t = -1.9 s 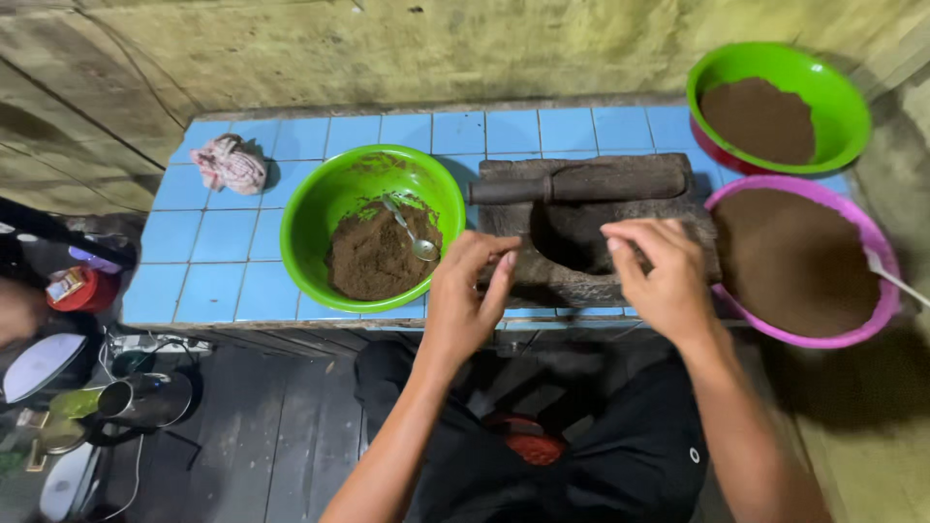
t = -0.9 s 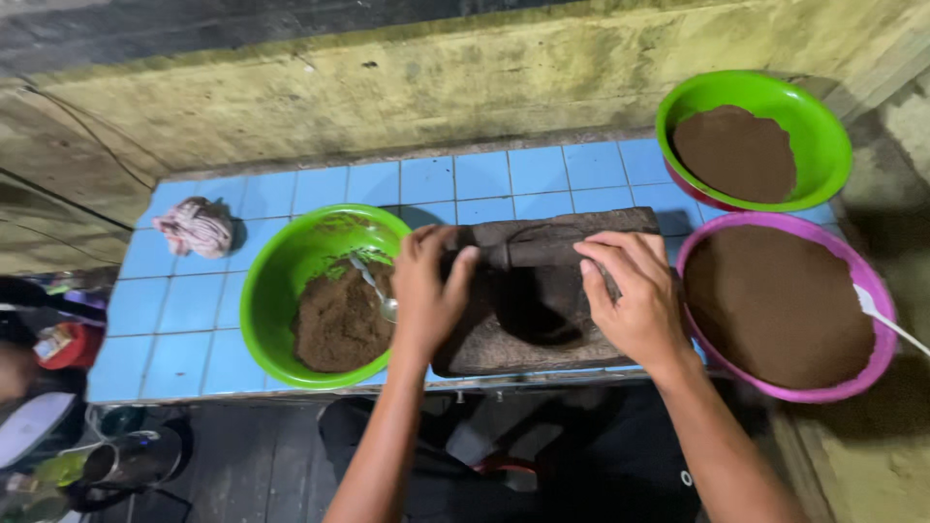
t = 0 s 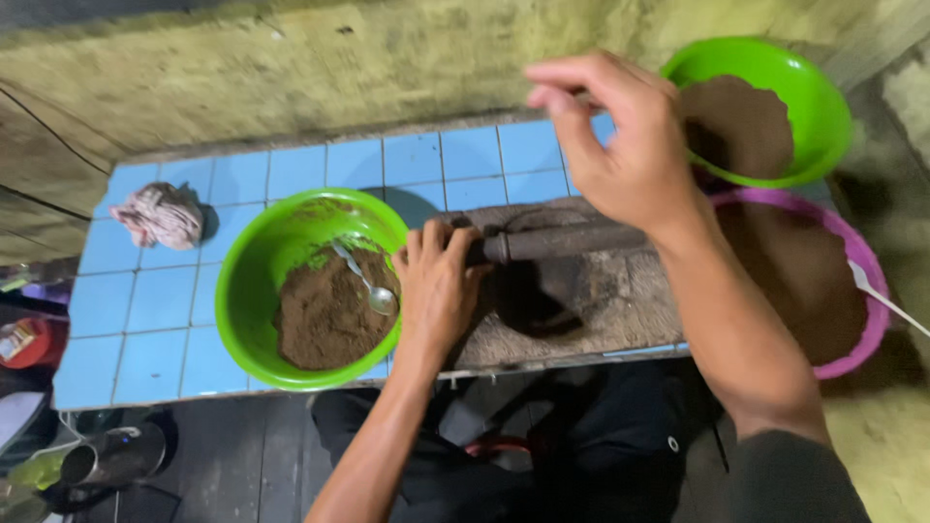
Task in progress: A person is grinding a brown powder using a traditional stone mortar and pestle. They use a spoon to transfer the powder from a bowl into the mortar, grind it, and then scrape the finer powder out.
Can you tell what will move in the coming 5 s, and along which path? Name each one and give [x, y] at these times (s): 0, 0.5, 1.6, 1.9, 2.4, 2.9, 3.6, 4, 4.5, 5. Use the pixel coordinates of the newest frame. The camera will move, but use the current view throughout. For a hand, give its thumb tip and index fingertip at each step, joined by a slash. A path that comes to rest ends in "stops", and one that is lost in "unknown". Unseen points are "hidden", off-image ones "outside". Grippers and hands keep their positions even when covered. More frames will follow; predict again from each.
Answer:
long dark pestle: [559, 241] [533, 239] [617, 182] [632, 209] [638, 277] [644, 266] [657, 275] [650, 278] stops
red plastic stool: [501, 452] [501, 452] [501, 452] [501, 452] [501, 452] [501, 452] [501, 452] [501, 452] outside [539, 506]
left hand: [486, 271]/[478, 236] [486, 272]/[476, 239] [649, 208]/[639, 160] [658, 231]/[653, 162] [581, 425]/[592, 435] [547, 292]/[556, 279] [544, 287]/[551, 275] [546, 368]/[546, 383] [468, 486]/[451, 454] outside/[511, 471]
right hand: [549, 88]/[527, 79] [523, 232]/[504, 211] [566, 234]/[577, 170] [567, 220]/[584, 202] [568, 278]/[593, 272] [590, 255]/[621, 252] [722, 237]/[759, 229] [587, 401]/[582, 410] outside/[546, 477] [566, 459]/[591, 479]

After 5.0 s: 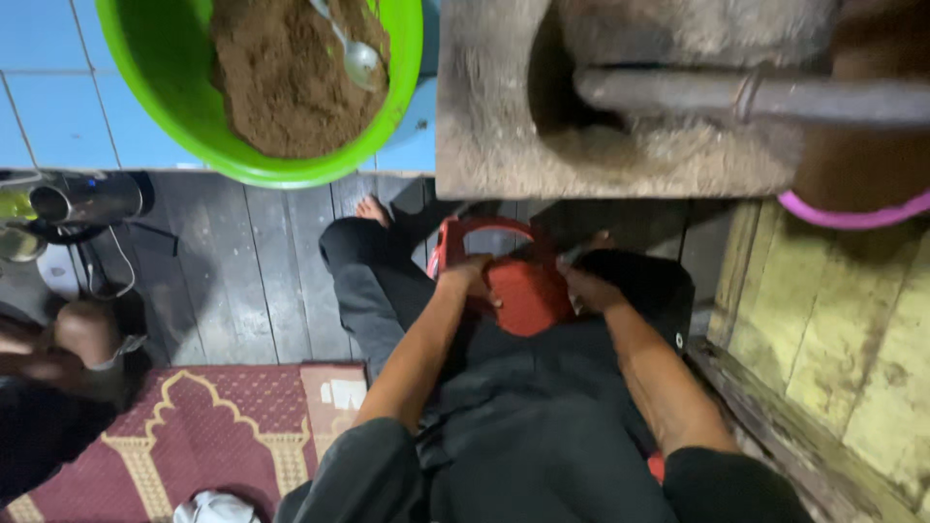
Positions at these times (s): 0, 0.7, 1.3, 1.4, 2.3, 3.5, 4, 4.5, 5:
long dark pestle: [777, 99] [777, 99] [777, 99] [777, 99] [777, 99] [808, 83] [817, 105] [828, 50] [841, 76]
red plastic stool: [516, 288] [524, 244] [517, 231] stops
left hand: [505, 302]/[494, 255] [508, 252]/[510, 215] [582, 311]/[595, 283] [594, 309]/[614, 284] [531, 71]/outside [600, 9]/outside [658, 57]/[681, 2] [688, 57]/[708, 0] [700, 66]/outside
right hand: [552, 256]/[567, 269] [546, 238]/[557, 239] [635, 308]/[612, 294] [894, 266]/[907, 246] [737, 121]/[791, 42] outside outside outside outside

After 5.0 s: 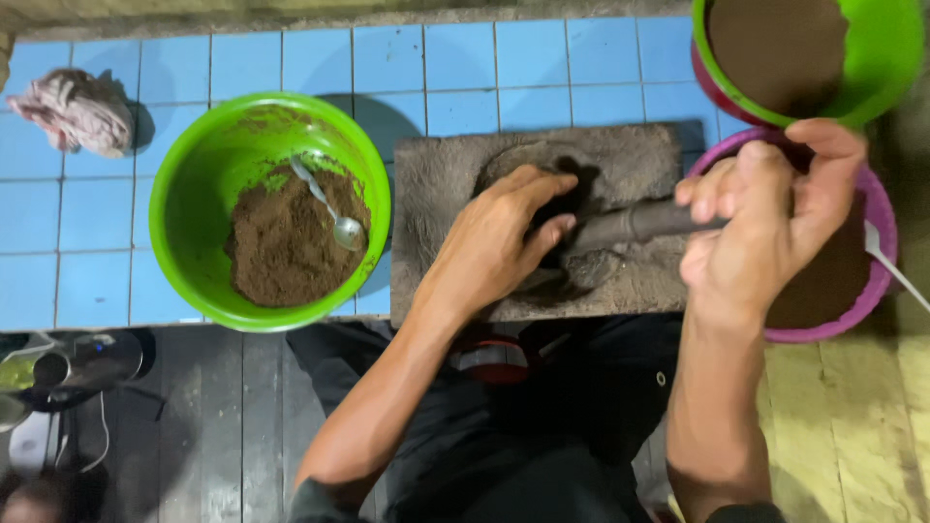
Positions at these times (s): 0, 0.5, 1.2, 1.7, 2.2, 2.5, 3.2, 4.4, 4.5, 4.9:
long dark pestle: [661, 219] [627, 184] [514, 107] [517, 173] [520, 178] [519, 180] [527, 188] hidden hidden hidden
metal spoon: [330, 208] [330, 208] [330, 208] [330, 208] [330, 208] [330, 208] [330, 208] [317, 209] [326, 208] [365, 205]
left hand: [569, 219]/[573, 179] [628, 222]/[607, 183] [553, 147]/[541, 83] [408, 191]/[385, 176] [430, 200]/[421, 174] [451, 211]/[434, 163] [452, 226]/[429, 162] [191, 247]/[202, 217] [207, 242]/[217, 216] [226, 236]/[236, 211]
right hand: [763, 155]/[789, 136] [621, 67]/[654, 40] [557, 212]/[559, 131] [550, 177]/[519, 151] [554, 196]/[517, 156] [555, 194]/[514, 154] [530, 215]/[508, 159] [315, 167]/[294, 168] [312, 163]/[297, 171] [334, 156]/[343, 164]

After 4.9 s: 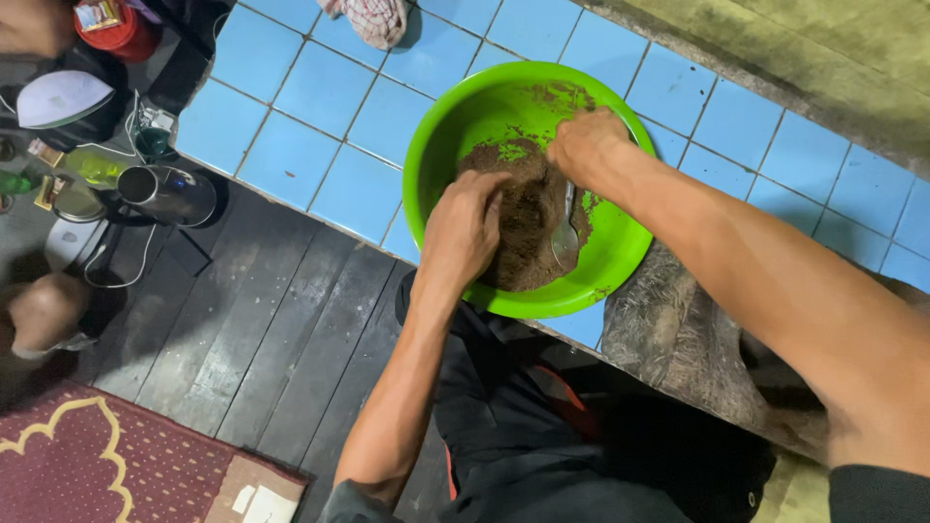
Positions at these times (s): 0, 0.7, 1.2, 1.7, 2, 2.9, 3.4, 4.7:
metal spoon: [568, 211] [581, 228] [575, 227] [567, 225] [620, 229] outside [892, 384] [551, 199]
left hand: [497, 198]/[515, 178] [488, 213]/[504, 193] [493, 210]/[500, 196] [482, 194]/[501, 174] [520, 202]/[549, 180] outside outside [496, 170]/[514, 161]
right hand: [574, 153]/[571, 162] [609, 209]/[618, 217] [561, 250]/[560, 245] [577, 218]/[583, 233] [662, 214]/[633, 229] outside [926, 455]/[904, 399] [611, 196]/[591, 177]

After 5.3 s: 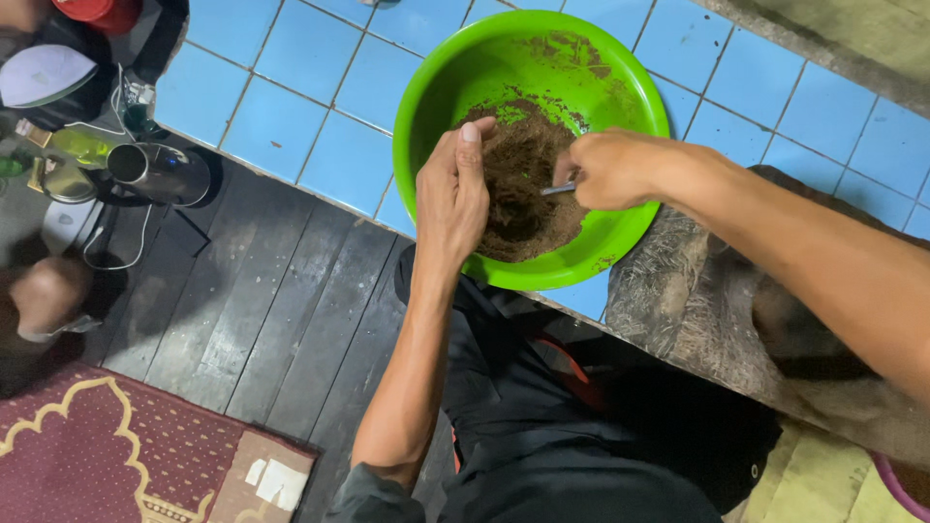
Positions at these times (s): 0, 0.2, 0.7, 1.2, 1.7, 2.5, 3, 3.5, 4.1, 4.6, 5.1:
metal spoon: [558, 189] [570, 183] [698, 197] [927, 353] [837, 352] outside [610, 122] [594, 195] [574, 194] [670, 172] [905, 311]
left hand: [465, 127]/[497, 118] [458, 127]/[501, 113] [567, 138]/[618, 115] outside outside [925, 258]/[905, 264] [519, 147]/[549, 153] [511, 140]/[538, 150] [477, 138]/[513, 135] [529, 141]/[578, 125] [921, 256]/outside
right hand: [593, 185]/[564, 179] [606, 173]/[576, 176] [785, 182]/[711, 201] outside [882, 392]/[862, 385] outside [671, 120]/[658, 123] [639, 193]/[641, 190] [599, 188]/[591, 201] [738, 153]/[701, 181] outside

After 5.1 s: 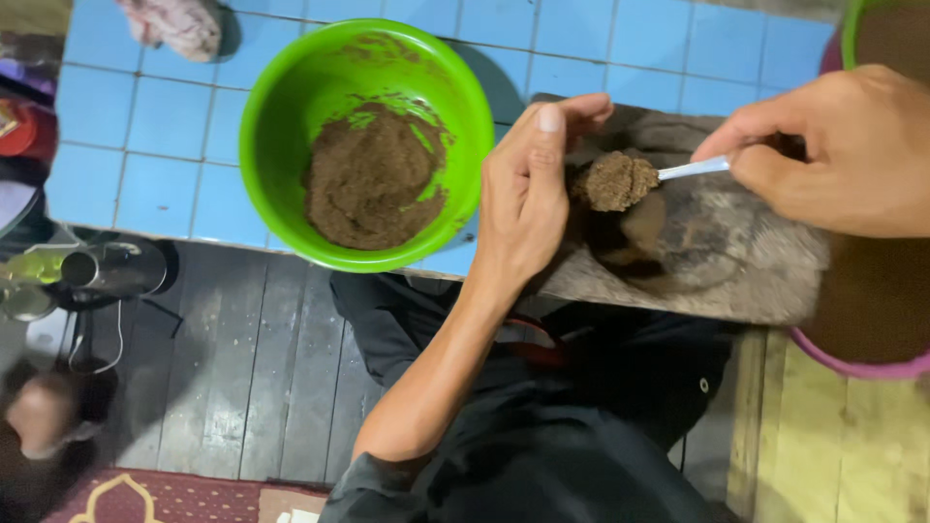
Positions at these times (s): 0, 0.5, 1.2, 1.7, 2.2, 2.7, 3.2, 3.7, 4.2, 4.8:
metal spoon: [671, 173] [717, 200] [728, 209] [688, 208] [584, 127] [402, 129] [407, 193] [386, 182] [402, 151] [451, 131]
left hand: [550, 117]/[607, 105] [693, 134]/[713, 130] [697, 133]/[716, 134] [651, 137]/[682, 136] [315, 145]/[379, 119] [247, 152]/[308, 146] [254, 151]/[299, 140] [233, 154]/[285, 137] [255, 163]/[311, 130] [285, 137]/[364, 93]
right hand: [748, 149]/[705, 172] [772, 242]/[766, 221] [788, 259]/[769, 223] [762, 263]/[731, 243] [677, 116]/[636, 106] [449, 115]/[454, 124] [425, 180]/[432, 183] [403, 160]/[409, 173] [420, 122]/[431, 140] [496, 97]/[499, 132]

